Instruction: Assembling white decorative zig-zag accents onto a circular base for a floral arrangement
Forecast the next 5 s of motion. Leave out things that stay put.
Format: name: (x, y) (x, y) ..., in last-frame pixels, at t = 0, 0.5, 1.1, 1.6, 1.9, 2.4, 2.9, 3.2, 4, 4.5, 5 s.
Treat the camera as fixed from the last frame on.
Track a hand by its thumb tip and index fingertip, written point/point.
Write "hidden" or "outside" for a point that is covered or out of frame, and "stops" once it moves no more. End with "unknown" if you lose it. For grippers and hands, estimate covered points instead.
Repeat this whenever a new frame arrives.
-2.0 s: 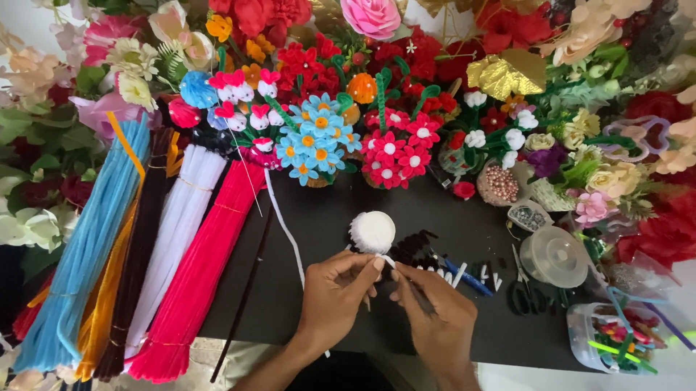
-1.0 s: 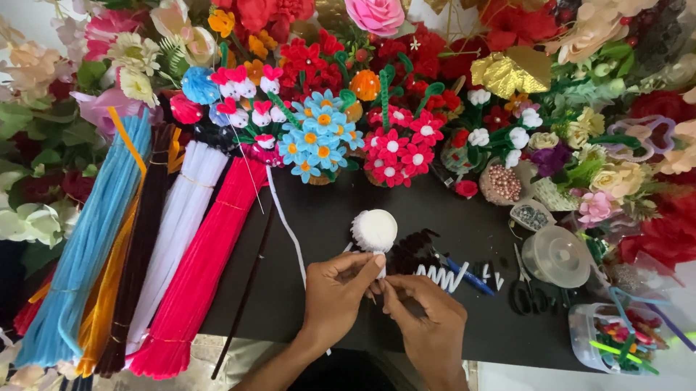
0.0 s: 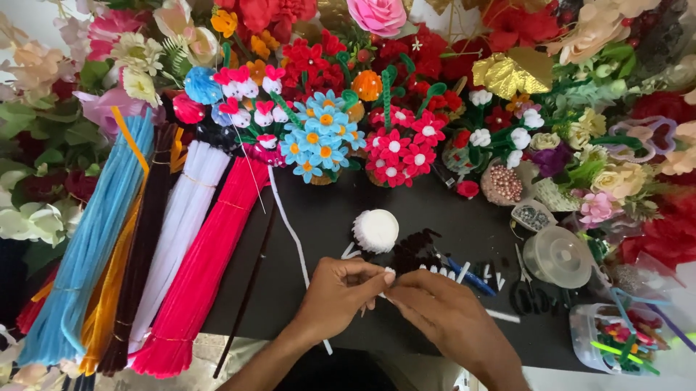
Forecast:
white zig-zag pipe cleaner: (388, 278) (388, 296) (387, 291) (385, 277) (384, 262) (376, 268) (376, 269) (376, 270) (380, 297) (377, 296) (378, 288)
left hand: (392, 275)/(393, 286) (393, 293)/(396, 303) (392, 290)/(396, 294) (388, 278)/(390, 284) (384, 265)/(393, 267) (382, 262)/(385, 280) (383, 263)/(383, 285) (383, 265)/(381, 292) (389, 294)/(379, 315) (389, 296)/(375, 316) (388, 286)/(380, 308)
right hand: (396, 311)/(381, 286) (403, 304)/(402, 290) (406, 296)/(397, 282) (394, 287)/(396, 274) (397, 286)/(395, 267) (385, 291)/(385, 275) (384, 292)/(382, 285) (382, 296)/(382, 288) (397, 304)/(394, 295) (398, 300)/(392, 288) (391, 294)/(392, 281)

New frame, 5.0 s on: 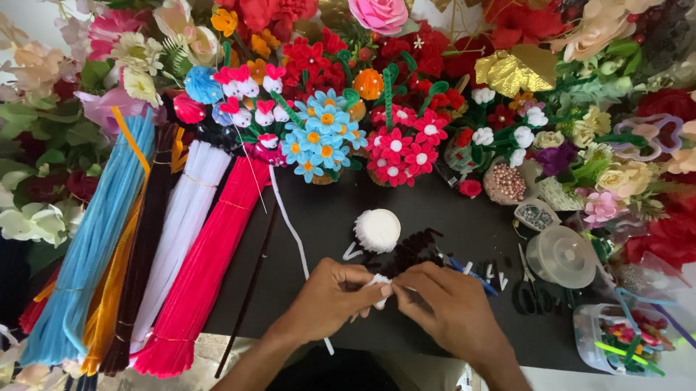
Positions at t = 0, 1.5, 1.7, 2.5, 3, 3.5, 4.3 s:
white zig-zag pipe cleaner: (380, 288) (372, 271) (376, 281) (375, 300) (377, 312) (390, 301) (433, 259)
left hand: (390, 287)/(382, 309) (385, 270)/(370, 302) (390, 282)/(382, 306) (386, 303)/(380, 319) (389, 315)/(383, 329) (384, 300)/(384, 314) (340, 287)/(339, 270)
right hand: (394, 294)/(394, 281) (386, 300)/(384, 292) (390, 307)/(387, 294) (401, 310)/(389, 293) (401, 319)/(388, 303) (427, 303)/(413, 294) (452, 270)/(445, 272)

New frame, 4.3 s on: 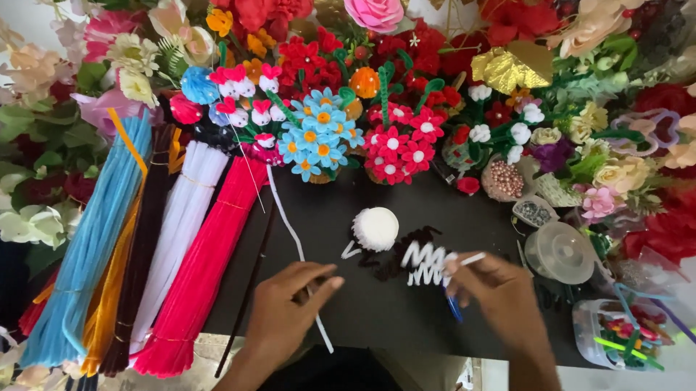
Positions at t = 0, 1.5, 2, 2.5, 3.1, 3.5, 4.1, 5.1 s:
white zig-zag pipe cleaner: (432, 256) (443, 223) stops
long white pipe cleaner: (301, 256) (318, 256) (350, 277) (347, 316) (363, 320) (409, 333) (445, 337) (416, 275)
small V-shaped white pipe cleaner piece: (349, 252) (349, 252) (349, 252) (349, 252) (349, 252) (349, 252) (350, 252) (401, 276)
single dark brown pipe cleaner: (249, 289) (249, 289) (274, 245) (237, 283) stops
left hand: (339, 285)/(337, 268) (341, 303)/(353, 286) (269, 273)/(278, 258) (338, 291)/(352, 282) (354, 302)/(367, 304) (387, 324)/(395, 330) (342, 258)/(344, 252) (405, 286)/(404, 286)
right hand: (451, 267)/(444, 269) (361, 314)/(361, 301) (403, 340)/(396, 335) (395, 377)/(385, 369) (397, 378)/(388, 358) (399, 312)/(394, 302) (433, 310)/(426, 304) (419, 285)/(408, 272)

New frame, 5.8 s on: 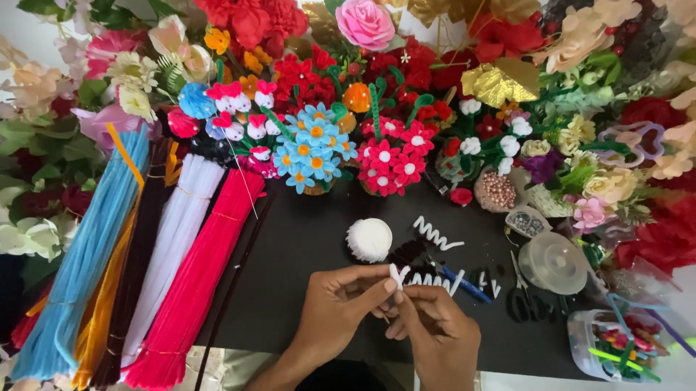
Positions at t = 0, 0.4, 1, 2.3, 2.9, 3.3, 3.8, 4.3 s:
small V-shaped white pipe cleaner piece: (400, 275) (396, 272) (394, 272) (386, 264) (386, 267) stops
left hand: (394, 284)/(397, 270) (392, 283)/(395, 280) (391, 282)/(393, 278) (385, 272)/(387, 272) stops

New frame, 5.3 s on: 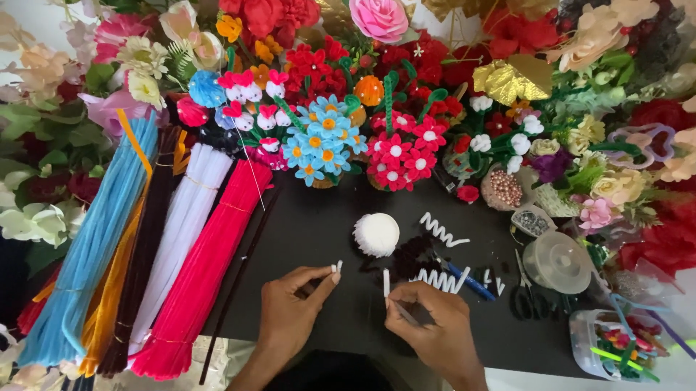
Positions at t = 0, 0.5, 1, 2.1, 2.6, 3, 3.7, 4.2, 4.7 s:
long white pipe cleaner: (388, 295) (383, 297) (482, 305) (473, 274) (468, 275) (466, 274) (399, 267) (407, 298) (392, 271)
left hand: (337, 277)/(337, 271) (380, 292)/(384, 295) (384, 281)/(385, 300) (388, 300)/(388, 309) (390, 288)/(391, 302) (386, 289)/(395, 291) (388, 273)/(393, 281) (394, 265)/(404, 275) (393, 259)/(397, 271)
right hand: (389, 302)/(389, 304) (382, 307)/(381, 305) (400, 304)/(393, 296) (407, 312)/(388, 290) (404, 301)/(394, 280) (403, 299)/(394, 279) (402, 278)/(403, 267) (402, 282)/(401, 264) (397, 282)/(392, 272)

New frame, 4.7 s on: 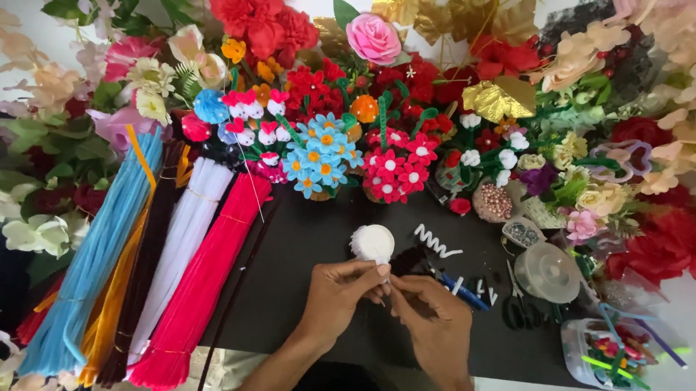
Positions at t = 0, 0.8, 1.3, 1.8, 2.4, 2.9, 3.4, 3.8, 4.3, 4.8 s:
long white pipe cleaner: (386, 279) (383, 278) (406, 304) (387, 305) (384, 298) (384, 297) (385, 281) (380, 276) (376, 275) (374, 277)
left hand: (387, 267)/(391, 279) (385, 270)/(390, 276) (391, 308)/(394, 313) (386, 309)/(390, 317) (384, 303)/(385, 314) (386, 304)/(382, 318) (378, 289)/(378, 306) (381, 280)/(388, 281) (381, 274)/(383, 292) (378, 275)/(380, 294)
right hand: (391, 290)/(387, 280) (386, 295)/(384, 289) (391, 319)/(397, 302) (398, 317)/(387, 303) (398, 308)/(388, 298) (398, 305)/(389, 296) (397, 292)/(396, 280) (389, 296)/(386, 277) (383, 303)/(381, 279) (382, 302)/(378, 296)

